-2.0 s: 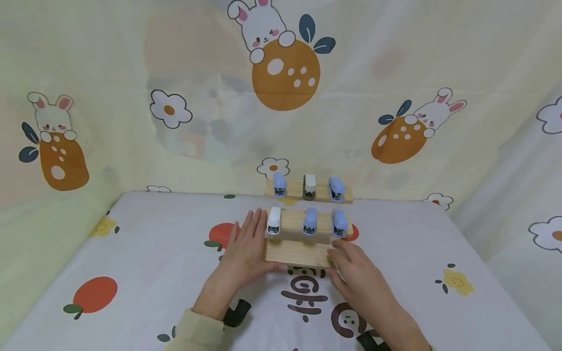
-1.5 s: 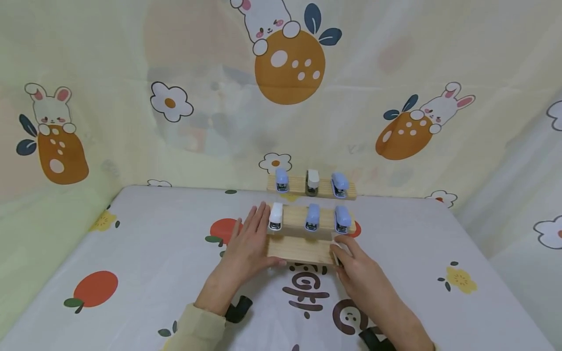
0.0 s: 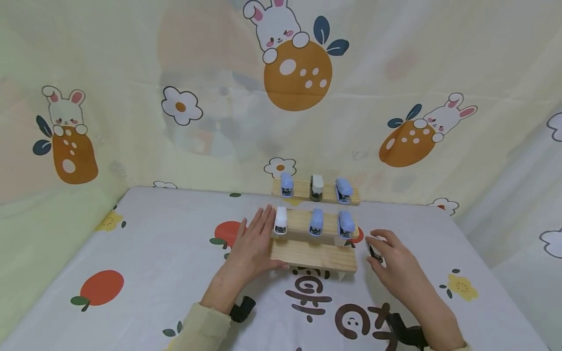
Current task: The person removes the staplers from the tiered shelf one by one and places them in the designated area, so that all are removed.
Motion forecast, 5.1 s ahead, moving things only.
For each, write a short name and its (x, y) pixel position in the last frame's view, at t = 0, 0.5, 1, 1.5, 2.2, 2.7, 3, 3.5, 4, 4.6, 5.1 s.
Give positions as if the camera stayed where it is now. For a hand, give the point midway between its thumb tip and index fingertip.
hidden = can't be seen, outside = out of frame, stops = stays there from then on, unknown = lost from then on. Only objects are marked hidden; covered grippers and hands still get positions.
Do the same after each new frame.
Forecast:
white mini stapler: (375, 252) (368, 247) (363, 246) stops
blue mini stapler: (346, 224) (346, 224) (346, 224) (346, 224) (346, 224) (346, 224) (346, 224) (346, 224) (344, 224) (347, 224) (365, 224)
right hand: (372, 247) (367, 246) (367, 243) (363, 246) (363, 246) (363, 244) (369, 230) (362, 220) (344, 225) (349, 224) (365, 223)

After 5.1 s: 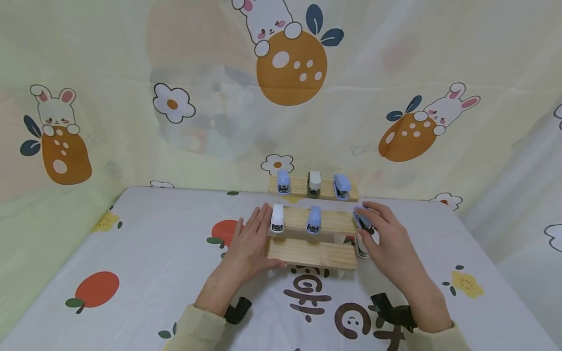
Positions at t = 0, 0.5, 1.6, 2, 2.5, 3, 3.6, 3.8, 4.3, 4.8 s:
blue mini stapler: (364, 221) (388, 225) (391, 241) stops
right hand: (364, 220) (386, 222) (391, 239) (391, 243) (388, 240) (377, 227) (338, 221) (331, 220) (316, 221) (316, 221)

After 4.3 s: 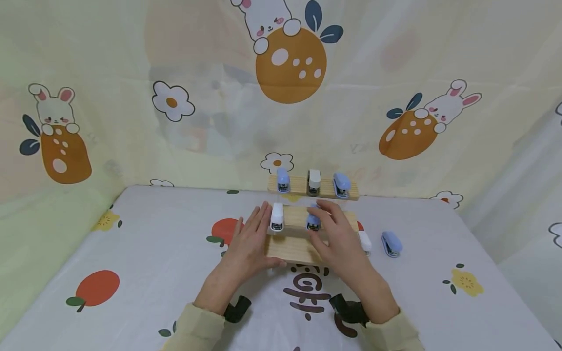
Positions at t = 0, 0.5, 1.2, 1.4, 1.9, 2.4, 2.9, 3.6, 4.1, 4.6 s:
blue mini stapler: (313, 219) (315, 219) (318, 218) (319, 219) (327, 222) (352, 226) (379, 224) (405, 225) (418, 230) (420, 236)
right hand: (315, 220) (316, 220) (319, 218) (320, 217) (327, 219) (350, 222) (375, 218) (402, 218) (415, 223) (417, 232)

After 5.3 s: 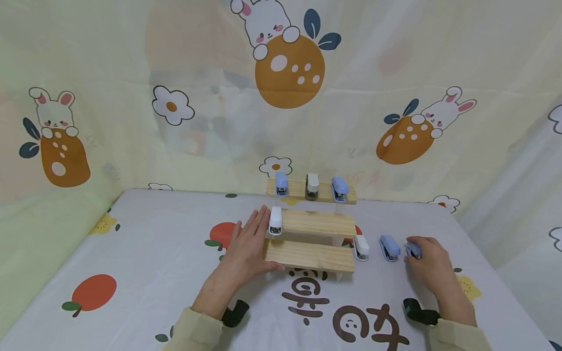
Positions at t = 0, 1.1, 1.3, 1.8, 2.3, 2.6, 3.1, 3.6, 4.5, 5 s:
right hand: (412, 246) (415, 246) (412, 241) (390, 227) (357, 224) (333, 224) (304, 222) (284, 221) (285, 223) (288, 224)

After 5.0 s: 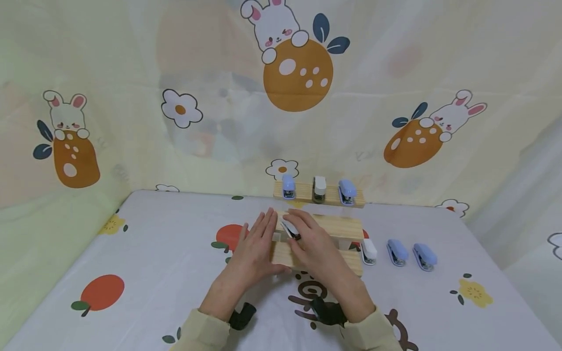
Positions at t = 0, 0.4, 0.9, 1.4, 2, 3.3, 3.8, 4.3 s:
white mini stapler: (291, 228) (297, 229) (317, 231) (334, 235) (364, 242) (382, 269) (379, 277) (374, 281)
right hand: (295, 227) (301, 226) (319, 229) (337, 231) (365, 236) (378, 267) (376, 276) (373, 281)

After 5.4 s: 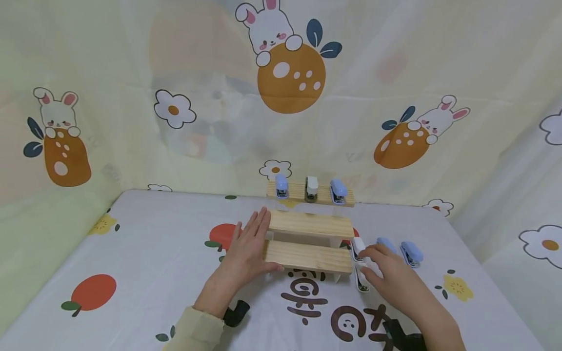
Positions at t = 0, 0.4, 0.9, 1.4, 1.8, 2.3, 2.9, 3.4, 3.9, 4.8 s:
blue mini stapler: (338, 191) (338, 191) (338, 191) (337, 192) (338, 191) (339, 191) (354, 205) (369, 225) (382, 246) (391, 266)
right hand: (364, 260) (363, 224) (347, 196) (335, 192) (338, 193) (340, 193) (354, 206) (367, 226) (377, 245) (387, 267)

